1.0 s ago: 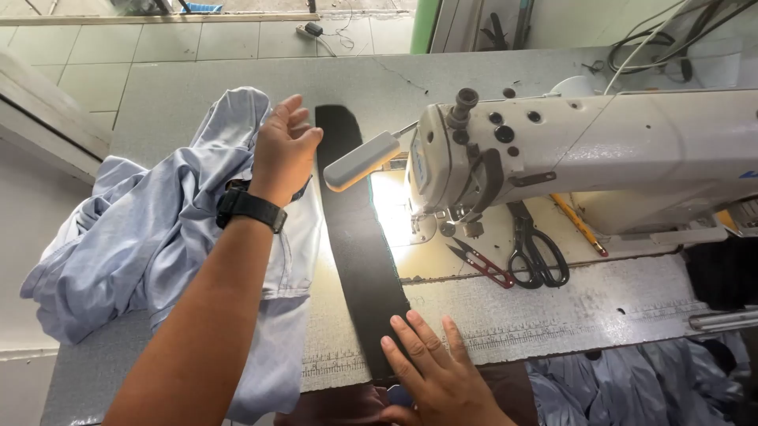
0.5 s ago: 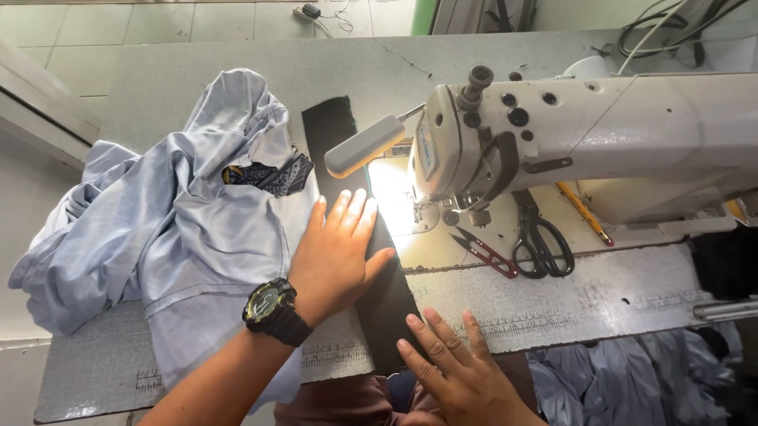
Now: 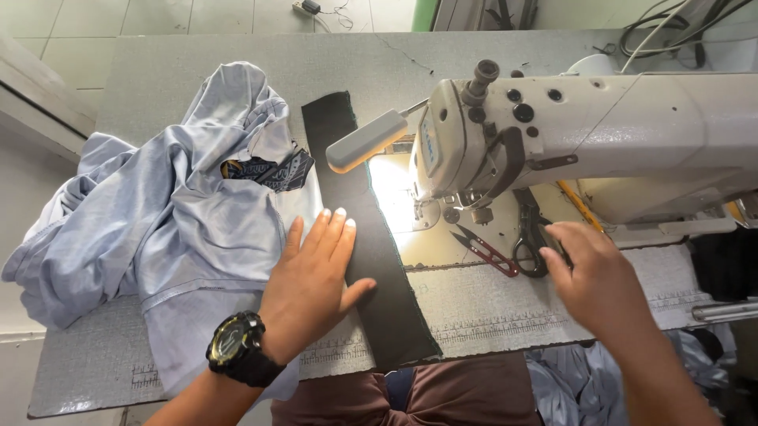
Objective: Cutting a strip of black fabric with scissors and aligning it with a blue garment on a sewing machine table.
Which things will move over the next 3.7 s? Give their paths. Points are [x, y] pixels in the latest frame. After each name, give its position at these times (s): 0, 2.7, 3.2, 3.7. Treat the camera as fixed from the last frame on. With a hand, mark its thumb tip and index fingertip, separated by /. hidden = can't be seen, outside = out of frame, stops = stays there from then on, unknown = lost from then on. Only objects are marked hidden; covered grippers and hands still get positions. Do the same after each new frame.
black fabric strip: [370, 237] [354, 238] [365, 246] [368, 251]
large black scissors: [532, 231] hidden hidden outside
left hand: [371, 285]/[351, 226] [410, 352]/[381, 294] [427, 363]/[428, 362] [432, 371]/[433, 376]

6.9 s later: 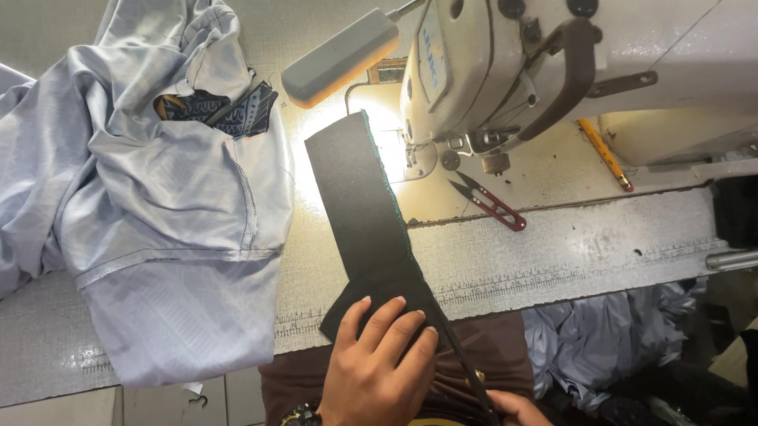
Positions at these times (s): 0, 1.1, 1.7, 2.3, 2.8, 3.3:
black fabric strip: [373, 237] [379, 252] [382, 264] [376, 264] [380, 243] [380, 248]
left hand: [431, 341]/[430, 336] [441, 364]/[448, 364] [453, 380]/[455, 385] [462, 389]/[461, 384] [415, 323]/[392, 280] [415, 316]/[395, 285]
right hand: outside/[476, 389] [488, 384]/[457, 380] [485, 420]/[468, 379] [484, 404]/[465, 392] [484, 423]/[475, 372] [489, 416]/[478, 377]

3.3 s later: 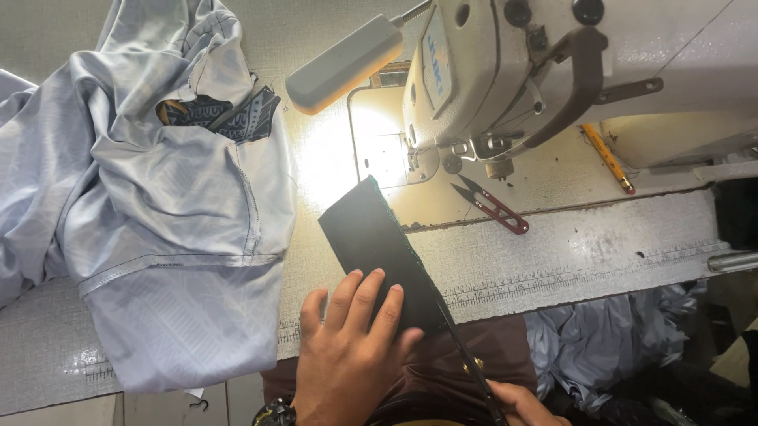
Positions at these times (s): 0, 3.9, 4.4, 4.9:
black fabric strip: [381, 254] [410, 290] [408, 289] [400, 288]

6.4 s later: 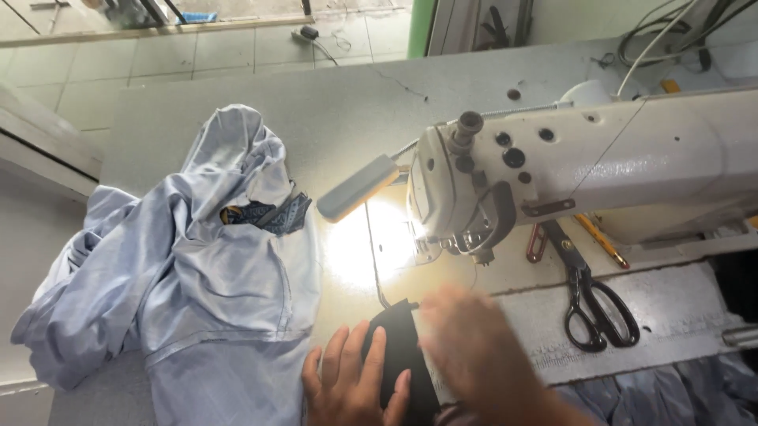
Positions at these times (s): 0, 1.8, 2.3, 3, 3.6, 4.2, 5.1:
black fabric strip: [400, 355] [445, 408] [441, 399] [449, 405] [449, 384] stops
left hand: [406, 367]/[382, 332] [440, 414]/[447, 404] [395, 390]/[445, 382] [434, 399]/[457, 380] [425, 376]/[440, 375] [428, 371]/[437, 369] [428, 369]/[429, 374]
right hand: [432, 332]/[430, 302] outside [452, 411]/outside [465, 402]/[458, 396] [467, 373]/[452, 373] [462, 373]/[449, 368] [471, 360]/[464, 366]

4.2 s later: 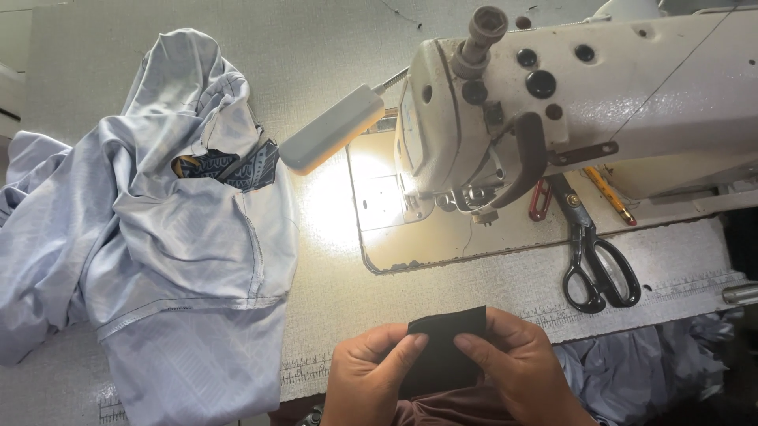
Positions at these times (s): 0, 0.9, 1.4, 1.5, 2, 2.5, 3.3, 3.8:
black fabric strip: [443, 349] [444, 350] [425, 329] [427, 331] [426, 329] [408, 329] [384, 328] [417, 328]
left hand: [423, 338]/[433, 335] [423, 336]/[424, 341] [395, 312]/[397, 318] [396, 314]/[399, 319] [394, 309]/[397, 319] [373, 308]/[378, 310] [343, 290]/[341, 267] [405, 312]/[398, 290]
right hand: [459, 338]/[444, 332] [469, 324]/[461, 330] [444, 288]/[439, 308] [446, 291]/[441, 309] [440, 291]/[447, 314] [419, 353]/[437, 270] [416, 353]/[403, 318] [496, 359]/[491, 318]

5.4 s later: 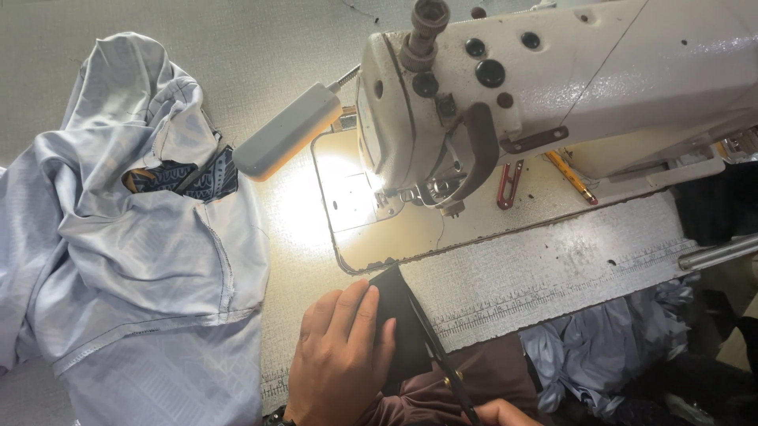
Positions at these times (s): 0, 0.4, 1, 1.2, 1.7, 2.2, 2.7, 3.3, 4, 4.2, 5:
black fabric strip: [405, 325] [400, 328] [400, 327] [400, 330] [394, 334] [397, 335] [393, 338] [422, 320] [423, 329] [499, 238] [482, 220]
large black scissors: hidden [435, 358] [443, 357] [470, 349] [544, 250] [556, 244] stops
light blue garment: [133, 254] [133, 254] [133, 254] [133, 254] [133, 254] [133, 254] [133, 254] [133, 254] [133, 254] [133, 254] [156, 279]
left hand: [389, 319]/[375, 293] [387, 325]/[373, 296] [391, 324]/[377, 297] [389, 327]/[373, 299] [372, 317]/[356, 292] [361, 315]/[340, 288] [373, 335]/[369, 328] [361, 328]/[381, 302] [327, 321]/[316, 292] [222, 237]/[169, 193] [348, 339]/[304, 276]

